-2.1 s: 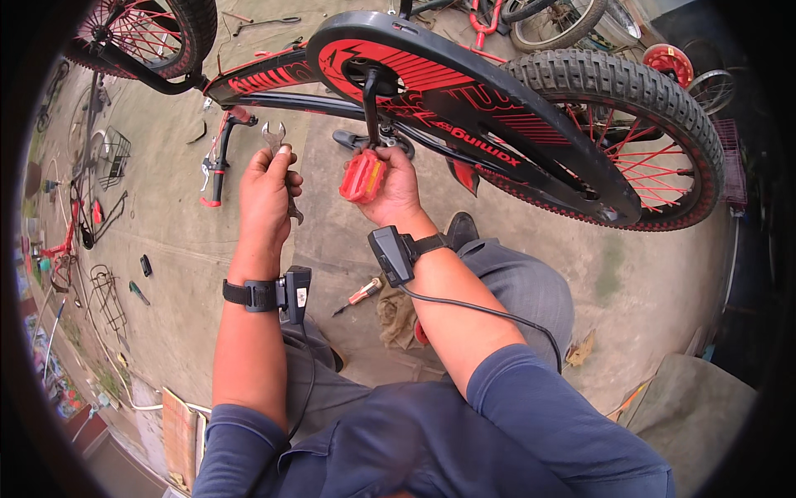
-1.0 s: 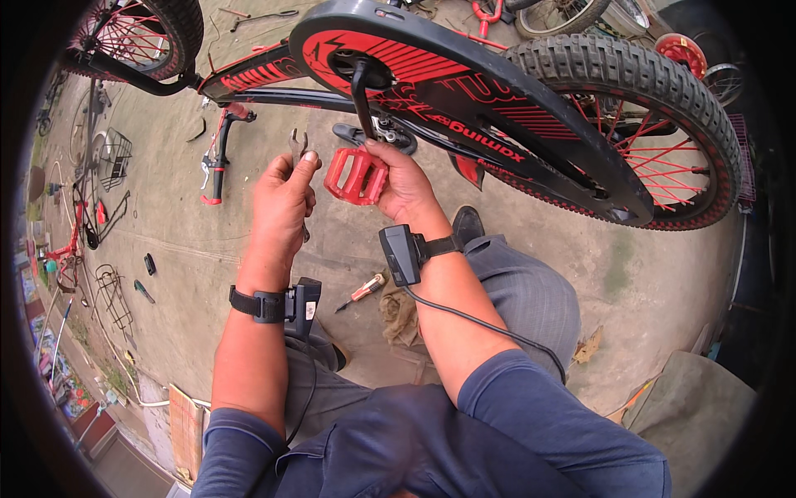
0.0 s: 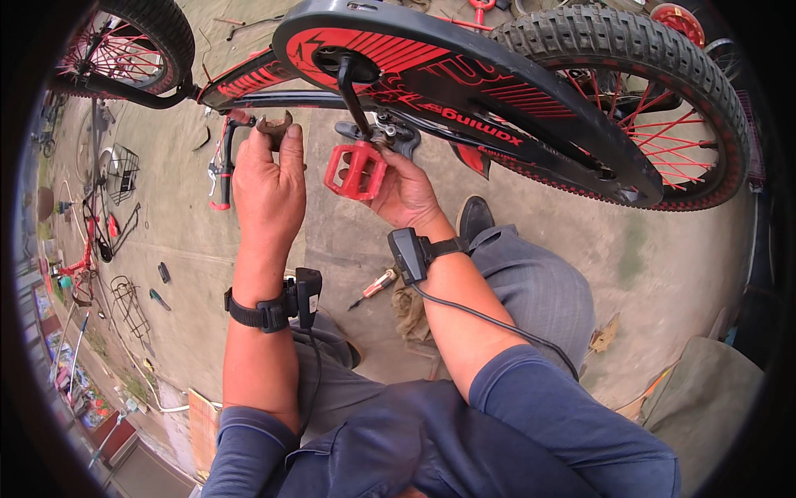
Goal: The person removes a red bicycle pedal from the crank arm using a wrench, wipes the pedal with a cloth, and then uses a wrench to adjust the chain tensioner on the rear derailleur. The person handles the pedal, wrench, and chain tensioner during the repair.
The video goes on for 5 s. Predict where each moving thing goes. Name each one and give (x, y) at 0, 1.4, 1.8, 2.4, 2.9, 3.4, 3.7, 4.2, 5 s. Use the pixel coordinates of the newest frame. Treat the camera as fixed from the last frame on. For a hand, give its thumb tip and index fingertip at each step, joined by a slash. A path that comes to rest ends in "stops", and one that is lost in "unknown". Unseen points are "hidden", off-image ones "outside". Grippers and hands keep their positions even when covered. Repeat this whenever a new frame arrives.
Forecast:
open-ended wrench: (275, 134) (312, 140) (319, 130) (315, 143) (319, 129) (316, 144) (296, 138) (335, 138) (327, 137)
left hand: (293, 131)/(288, 131) (288, 131)/(298, 133) (326, 125)/(323, 123) (295, 135)/(305, 138) (324, 121)/(321, 119) (292, 135)/(301, 138) (273, 127)/(283, 127) (345, 132)/(338, 130) (347, 131)/(340, 127)

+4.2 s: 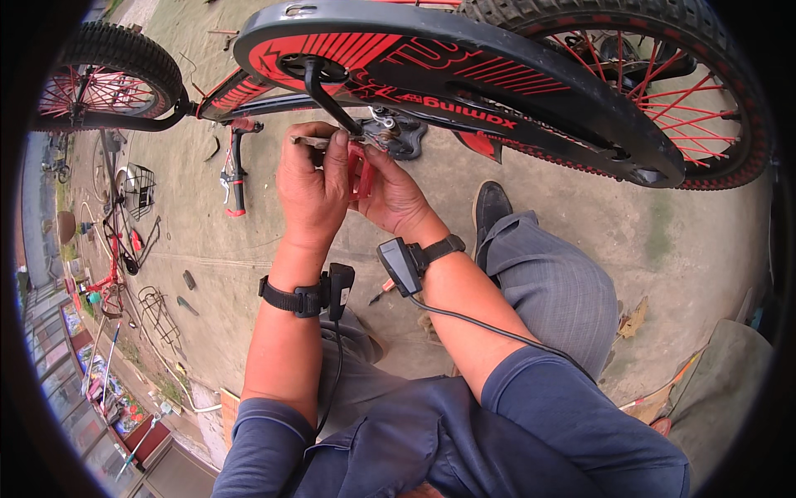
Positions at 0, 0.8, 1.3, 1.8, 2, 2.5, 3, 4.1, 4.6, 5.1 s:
open-ended wrench: (322, 142) (312, 142) (309, 144) (326, 146) (303, 142) (302, 135) (315, 148) (295, 188) (311, 191) (317, 197)
left hand: (330, 134)/(324, 133) (331, 133)/(324, 131) (280, 139)/(294, 141) (336, 135)/(328, 133) (287, 137)/(298, 138) (286, 124)/(293, 122) (286, 141)/(299, 143) (304, 162)/(313, 161) (335, 171)/(332, 171) (326, 171)/(330, 176)

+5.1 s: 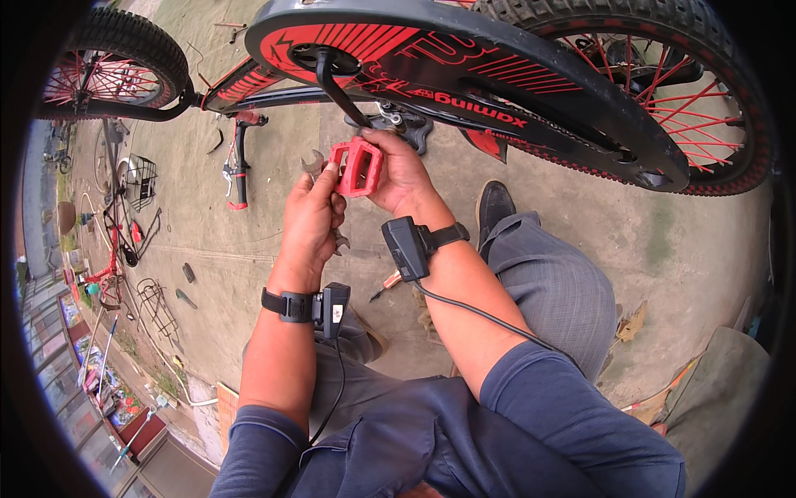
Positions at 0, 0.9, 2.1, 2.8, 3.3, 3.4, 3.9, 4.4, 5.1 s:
red bicycle pedal: (356, 167) (352, 168) (354, 168) (353, 168) (355, 169) (355, 168) (354, 170) (345, 179) (266, 230)
open-ended wrench: (322, 190) (323, 187) (329, 201) (321, 190) (326, 202) (326, 202) (331, 206) (325, 217) (262, 281)
left hand: (332, 164)/(335, 170) (344, 166)/(338, 161) (347, 169)/(342, 175) (350, 173)/(338, 164) (332, 166)/(336, 176) (332, 166)/(334, 177) (330, 167)/(341, 181) (320, 179)/(330, 189) (244, 239)/(254, 240)
right hand: (370, 130)/(360, 134) (364, 131)/(360, 135) (371, 134)/(359, 137) (372, 131)/(363, 134) (369, 130)/(364, 135) (369, 130)/(363, 135) (368, 133)/(359, 136) (373, 146)/(355, 150) (382, 218)/(380, 217)

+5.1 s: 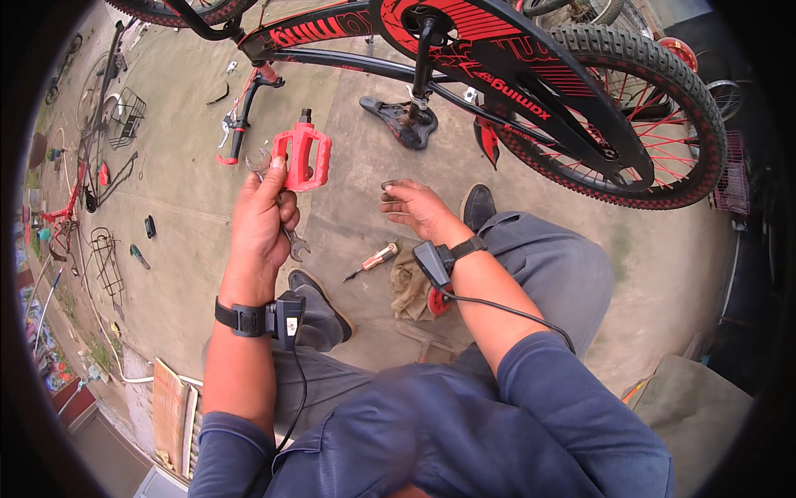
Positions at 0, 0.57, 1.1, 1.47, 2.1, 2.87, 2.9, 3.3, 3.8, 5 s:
red bicycle pedal: (301, 157) (279, 183) (302, 187) (324, 193) (321, 204) (311, 200) (316, 208) (335, 206) (295, 174) (269, 215)
open-ended wrench: (279, 209) (245, 207) (249, 204) (253, 219) (287, 214) (272, 204) (278, 207) (289, 220) (253, 189) (203, 170)
dirty beige cloth: (410, 289) (411, 281) (359, 265) (407, 195) (357, 211) (364, 183) (361, 195) (386, 190) (412, 199) (441, 187)
left hand: (277, 158)/(282, 165) (245, 178)/(254, 173) (272, 185)/(266, 169) (285, 217)/(290, 178) (352, 229)/(326, 183) (320, 213)/(311, 183) (331, 218)/(315, 185) (345, 231)/(327, 201) (290, 190)/(272, 180) (208, 169)/(200, 165)
right hand: (388, 190)/(383, 191) (428, 284)/(427, 278) (391, 239)/(379, 235) (477, 114)/(433, 86) (375, 164)/(368, 132) (388, 156)/(381, 112) (371, 177)/(365, 128) (370, 165)/(365, 144) (392, 151)/(399, 150) (408, 159)/(408, 151)

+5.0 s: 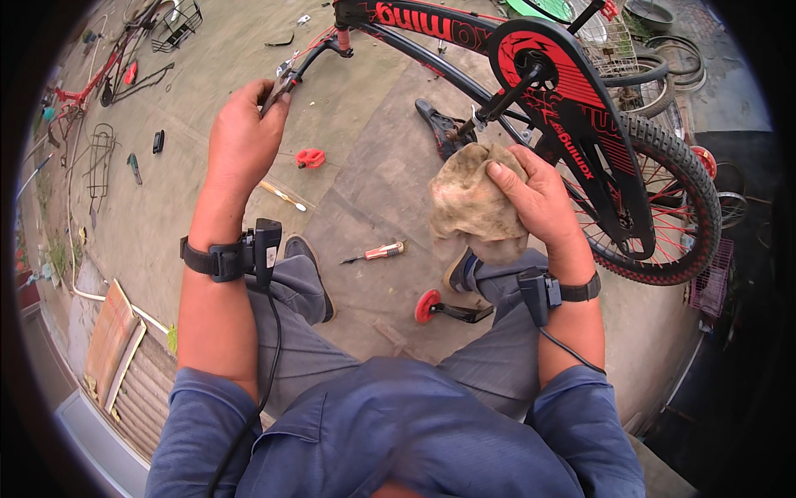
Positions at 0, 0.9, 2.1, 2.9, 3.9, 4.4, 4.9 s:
open-ended wrench: (275, 96) (356, 164) (671, 183) (665, 177) (570, 123) (603, 333) (593, 414)
dirty beige cloth: (478, 204) (408, 292) stops
black and red chain guard: (580, 124) (580, 124) (590, 144) (527, 158) (382, 108) (550, 194) (588, 352)
left hand: (284, 96)/(272, 91) (367, 128)/(376, 144) (532, 49)/(556, 38) (442, 105)/(450, 97) (292, 91)/(300, 74) (396, 39)/(413, 8) (652, 212)/(668, 183)
right hand: (490, 168)/(485, 161) (407, 245)/(413, 198) (664, 181)/(650, 173) (657, 177)/(642, 170) (551, 169)/(563, 150) (597, 271)/(607, 249) (579, 424)/(581, 424)

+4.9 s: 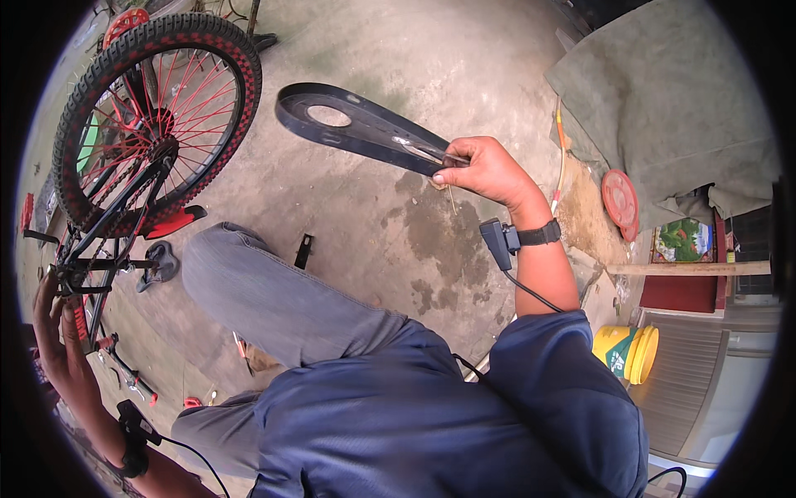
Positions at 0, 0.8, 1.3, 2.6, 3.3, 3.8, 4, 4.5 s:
open-ended wrench: (429, 153) (359, 107) (120, 323) (123, 274) (120, 272) (120, 275) (120, 275) (121, 281)
black and red chain guard: (371, 129) (480, 259) (480, 259) hidden hidden hidden hidden hidden
left hand: (61, 309)/(49, 277) (142, 344)/(125, 327) (106, 350)/(112, 326) (93, 282)/(91, 287) (92, 290)/(86, 294) (85, 301)/(76, 293) (82, 305)/(72, 296) (81, 309)/(70, 305)
right hand: (436, 181)/(446, 172) (368, 107)/(370, 119) (125, 317)/(129, 302) (127, 273)/(135, 270) (126, 270)/(133, 270) (124, 274)/(133, 272) stops

